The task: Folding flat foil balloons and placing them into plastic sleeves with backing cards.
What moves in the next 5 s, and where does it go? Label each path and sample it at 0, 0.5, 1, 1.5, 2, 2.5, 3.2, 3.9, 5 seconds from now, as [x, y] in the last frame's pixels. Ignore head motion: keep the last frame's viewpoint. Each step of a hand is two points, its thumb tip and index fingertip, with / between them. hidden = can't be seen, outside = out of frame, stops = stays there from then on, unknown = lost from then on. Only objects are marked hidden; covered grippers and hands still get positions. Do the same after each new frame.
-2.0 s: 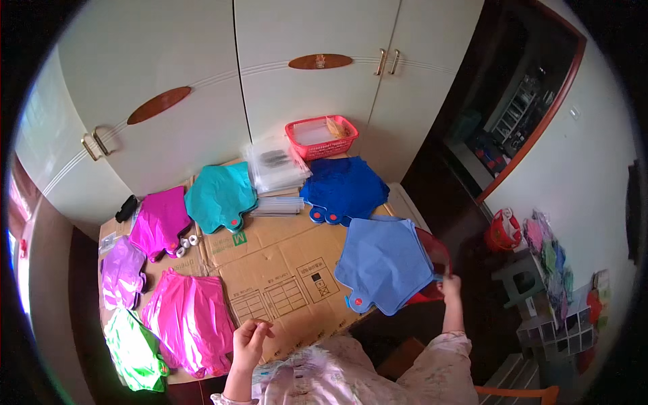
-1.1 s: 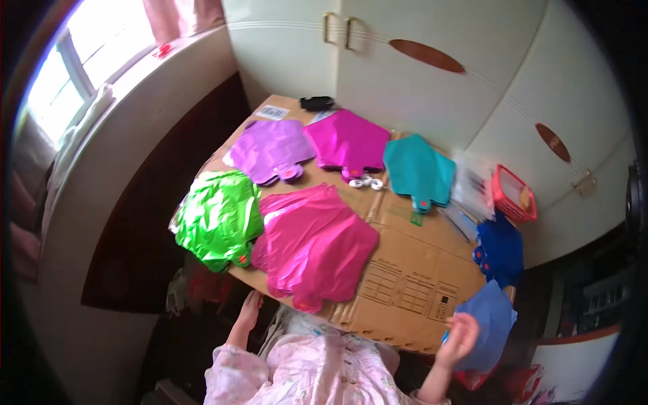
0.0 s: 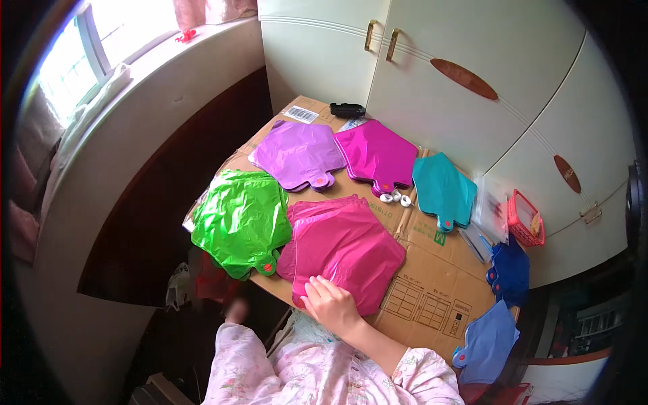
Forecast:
pink foil balloon: [344, 251] [344, 252] [348, 245] [460, 256] [475, 289] [436, 290] [428, 300] stops
foil balloon bunch with light blue top: [490, 342] [490, 342] [490, 342] [490, 342] [490, 342] [490, 342] [490, 342] [494, 347] [572, 314]
left hand: [233, 291]/[234, 285] [224, 291]/[220, 288] [318, 287]/[320, 274] [319, 288]/[325, 269] [319, 285]/[325, 267] [403, 306]/[419, 290] [516, 151]/[518, 141] [457, 335]/[475, 331] [456, 340]/[467, 338]
right hand: [306, 298]/[310, 286] [312, 287]/[319, 288] [333, 271]/[329, 268] [524, 264]/[519, 260] [453, 329]/[461, 326] [381, 331]/[392, 314] [461, 336]/[464, 338] [466, 339]/[468, 344] [552, 303]/[551, 303]

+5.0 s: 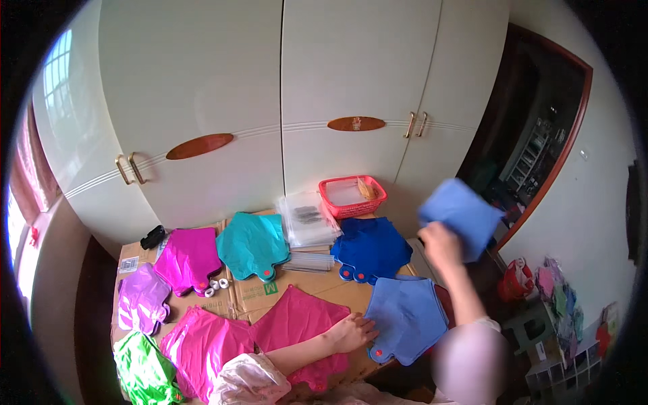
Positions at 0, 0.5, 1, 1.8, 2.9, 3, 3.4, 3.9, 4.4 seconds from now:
foil balloon bunch with light blue top: [461, 217] [374, 244] [375, 244] [378, 244] [284, 187] [263, 217] [251, 239] [253, 236] [268, 205]
left hand: [365, 340]/[375, 329] [336, 317]/[341, 309] [331, 290]/[333, 284] [345, 269]/[348, 254] [269, 291]/[273, 284] [236, 293]/[239, 288] [227, 293]/[230, 286] [241, 280]/[238, 261] [249, 278]/[252, 271]
right hand: [425, 235]/[425, 235] [345, 265]/[349, 265] [347, 263]/[350, 263] [351, 252]/[356, 255] [271, 224]/[270, 223] [257, 251]/[258, 250] [249, 274]/[251, 271] [248, 263]/[255, 260] [292, 211]/[293, 212]

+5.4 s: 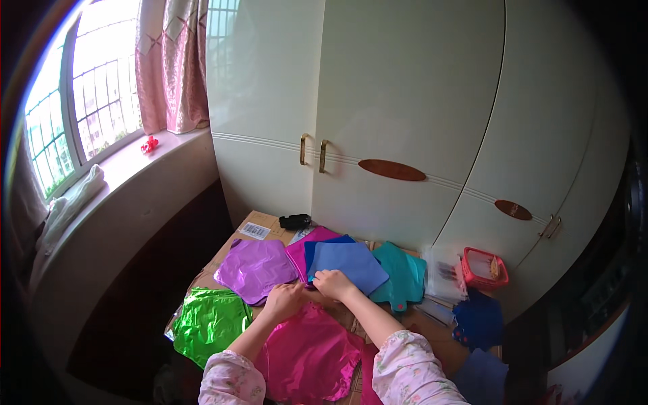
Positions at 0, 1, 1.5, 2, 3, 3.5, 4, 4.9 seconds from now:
foil balloon bunch with light blue top: [348, 265] [338, 258] [339, 256] [382, 212] [268, 264] [262, 262] [267, 261] [248, 283]
left hand: [302, 298]/[302, 288] [301, 293]/[301, 286] [313, 288]/[314, 273] [321, 289]/[322, 273] [249, 304]/[240, 286] [240, 300]/[233, 290] [246, 292]/[235, 277] [212, 339]/[203, 319]
right hand: [319, 284]/[320, 284] [317, 281]/[318, 279] [320, 271]/[324, 269] [411, 211]/[412, 211] [265, 298]/[269, 298] [259, 294]/[259, 290] [260, 283]/[262, 280] [236, 324]/[240, 324]

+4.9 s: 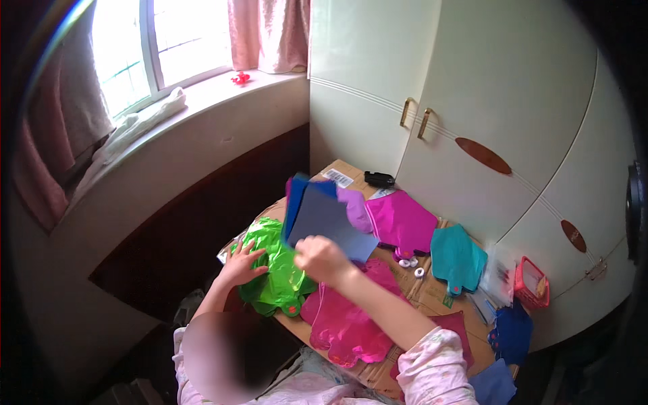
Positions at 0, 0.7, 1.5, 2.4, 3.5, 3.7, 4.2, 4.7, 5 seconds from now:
foil balloon bunch with light blue top: [326, 223] [278, 260] [279, 258] [488, 224] [440, 353] [440, 353] [415, 365] stops
left hand: [267, 271]/[264, 249] [254, 267]/[250, 250] [262, 304]/[258, 297] [272, 292]/[264, 267] [386, 361]/[390, 339] [372, 379]/[382, 366] [379, 401]/[383, 402] [379, 395]/outside [381, 400]/outside
right hand: [304, 259]/[308, 260] [275, 301]/[276, 303] [269, 295]/[274, 289] [510, 244]/[513, 243] [415, 392]/[432, 374] [463, 350]/[474, 336] [440, 349]/[454, 333] [442, 349]/[454, 334] [443, 344]/[451, 330]

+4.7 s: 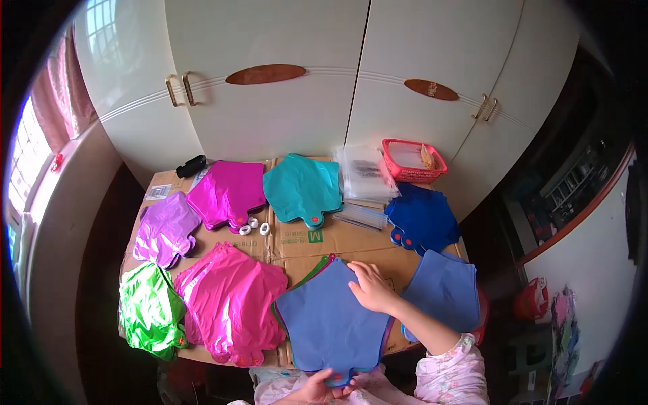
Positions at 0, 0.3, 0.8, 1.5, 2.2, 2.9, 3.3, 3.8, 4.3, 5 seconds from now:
foil balloon bunch with light blue top: [334, 318] [332, 316] [334, 328] [333, 323] [335, 323] [335, 323] [337, 323] [340, 294] [336, 289] [337, 290]
left hand: [324, 366]/[354, 372] [338, 364]/[346, 372] [333, 372]/[335, 379] [327, 366]/[342, 375] [322, 354]/[344, 368] [333, 361]/[342, 371] [331, 361]/[343, 372] [342, 335]/[351, 341] [343, 332]/[350, 338] [324, 326]/[332, 324]
right hand: [350, 285]/[351, 263] [346, 280]/[345, 260] [324, 268]/[324, 266] [323, 263]/[336, 269] [328, 263]/[336, 266] [332, 262]/[339, 265] [334, 267]/[339, 267] [332, 243]/[337, 241] [332, 257]/[334, 244] [327, 288]/[323, 268]

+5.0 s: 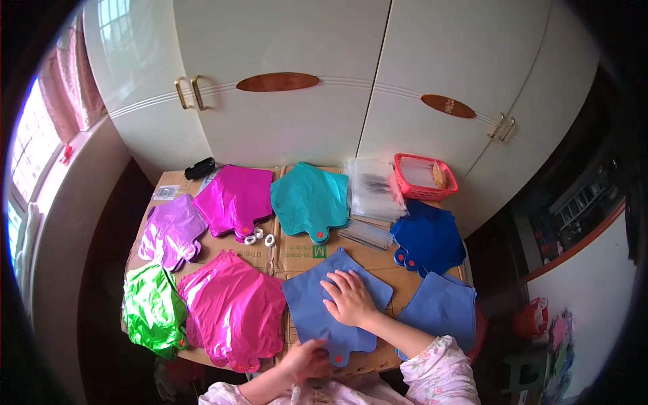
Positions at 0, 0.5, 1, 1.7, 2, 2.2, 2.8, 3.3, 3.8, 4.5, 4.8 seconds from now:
pink foil balloon: hidden hidden [320, 286] [324, 304] [326, 310] stops
foil balloon bunch with light blue top: [336, 306] [340, 307] [348, 307] stops
left hand: [321, 339]/[329, 337] [309, 318]/[294, 311] [322, 312]/[315, 308] [334, 321]/[329, 313] [315, 320]/[323, 294] [317, 321]/[324, 290] [322, 321]/[327, 289] [320, 323]/[327, 290] [320, 298]/[324, 270] [314, 274]/[314, 244] [316, 292]/[323, 253]
right hand: [327, 302]/[325, 282] [319, 309]/[315, 282] [320, 309]/[319, 280] [334, 289]/[340, 286] [335, 288]/[341, 287] [336, 287]/[342, 286] [338, 287]/[342, 284] [330, 304]/[335, 287] [326, 333]/[329, 311] stops

